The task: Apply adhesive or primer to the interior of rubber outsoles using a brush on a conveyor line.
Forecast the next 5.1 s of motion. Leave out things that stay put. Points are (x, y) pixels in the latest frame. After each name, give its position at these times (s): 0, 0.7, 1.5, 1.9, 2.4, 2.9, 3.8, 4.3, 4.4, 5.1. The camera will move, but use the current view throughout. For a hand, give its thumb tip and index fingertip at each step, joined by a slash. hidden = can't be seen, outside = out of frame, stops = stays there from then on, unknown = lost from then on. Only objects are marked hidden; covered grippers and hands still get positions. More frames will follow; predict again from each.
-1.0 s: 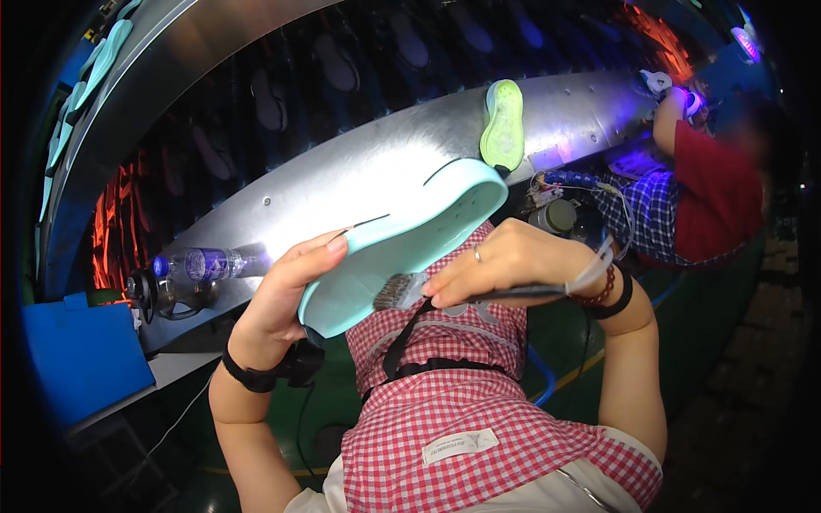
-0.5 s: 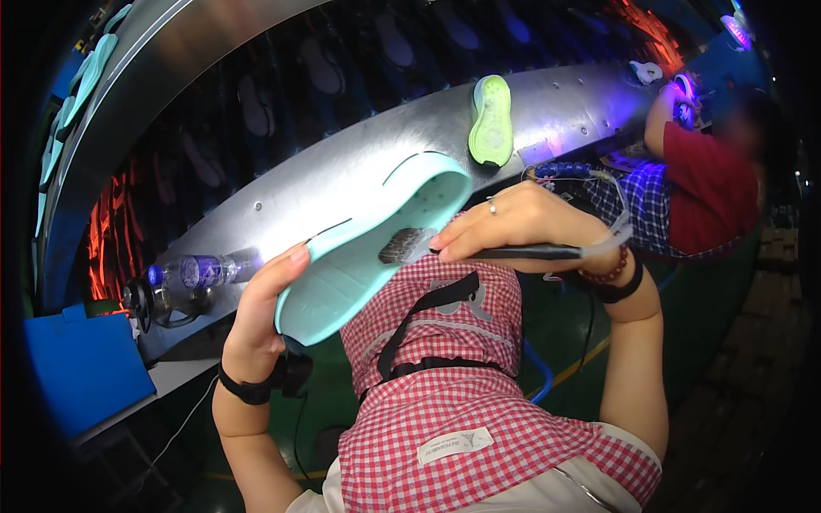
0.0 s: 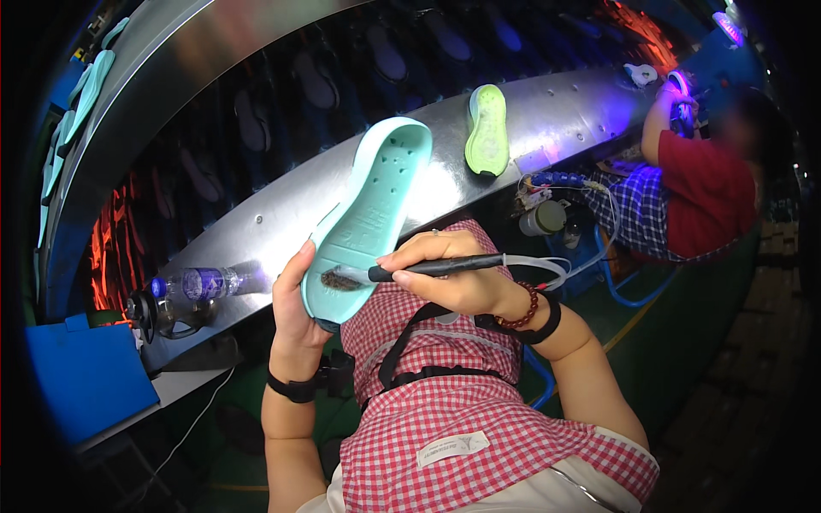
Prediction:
turquoise rubber outsole: (367, 224) (350, 227) (314, 209) (105, 37) (127, 36) stops
turquoise rubber outsole: hidden hidden outside outside outside outside (308, 198) (376, 238) (376, 238) (349, 233)
black-handled glue brush with hose: (410, 269) (413, 190) (432, 221) (485, 204) (467, 196) (469, 195) (491, 187) (414, 192) (408, 188) (443, 253)
left hand: (311, 245)/(349, 226) (307, 249)/(339, 229) (254, 249)/(296, 218) (66, 104)/(98, 51) unknown
right hand: (399, 283)/(387, 270) (391, 193)/(387, 173) (497, 208)/(446, 202) (531, 204)/(505, 196) (502, 192)/(476, 186) (501, 193)/(479, 189) (499, 198)/(500, 175) (414, 196)/(402, 182) (406, 191)/(395, 176) (427, 279)/(411, 263)

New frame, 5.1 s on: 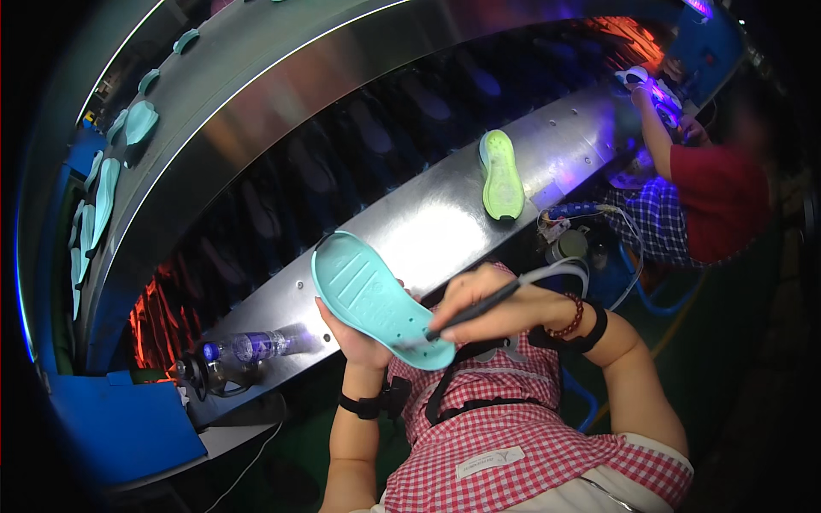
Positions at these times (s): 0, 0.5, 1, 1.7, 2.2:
turquoise rubber outsole: (378, 303) (379, 302) (339, 299) (340, 295) (350, 243)
black-handled glue brush with hose: (464, 314) (439, 313) (459, 294) (472, 333) (456, 314)
left hand: (317, 298)/(368, 264) (319, 304)/(368, 265) (274, 321)/(316, 257) (270, 327)/(317, 261) (333, 307)/(372, 269)
right hand: (452, 339)/(437, 327) (432, 334)/(416, 319) (453, 314)/(438, 296) (477, 347)/(462, 338) (448, 330)/(433, 315)

